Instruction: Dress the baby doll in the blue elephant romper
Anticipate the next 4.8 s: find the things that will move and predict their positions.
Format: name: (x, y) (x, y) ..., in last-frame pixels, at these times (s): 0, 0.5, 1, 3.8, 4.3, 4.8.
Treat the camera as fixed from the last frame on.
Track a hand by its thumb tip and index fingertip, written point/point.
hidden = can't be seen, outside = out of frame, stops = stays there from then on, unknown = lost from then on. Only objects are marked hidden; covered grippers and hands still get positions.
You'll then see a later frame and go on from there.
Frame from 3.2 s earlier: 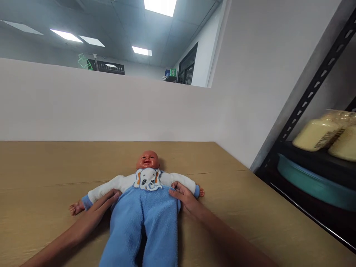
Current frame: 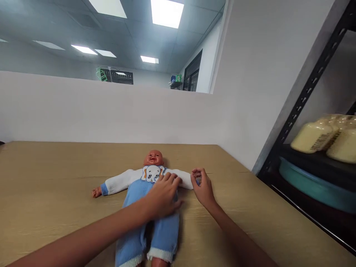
baby doll in blue elephant romper: (150, 190) (155, 189) (165, 187) (144, 191) stops
left hand: (182, 202)/(181, 187) (186, 177)/(183, 172) (182, 144)/(180, 149) unknown
right hand: (192, 175)/(193, 173) (195, 178)/(195, 175) (173, 191)/(175, 188) (157, 198)/(157, 199) (163, 196)/(174, 182) (182, 181)/(183, 179)

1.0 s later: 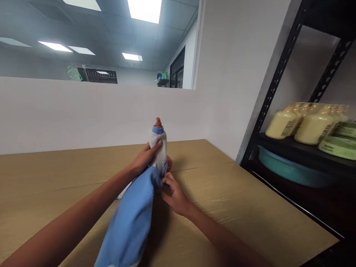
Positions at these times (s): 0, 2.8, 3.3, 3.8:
baby doll in blue elephant romper: (145, 188) (127, 195) stops
right hand: (157, 190)/(159, 187) (143, 199)/(143, 200) (149, 197)/(160, 181) (168, 179)/(169, 177)

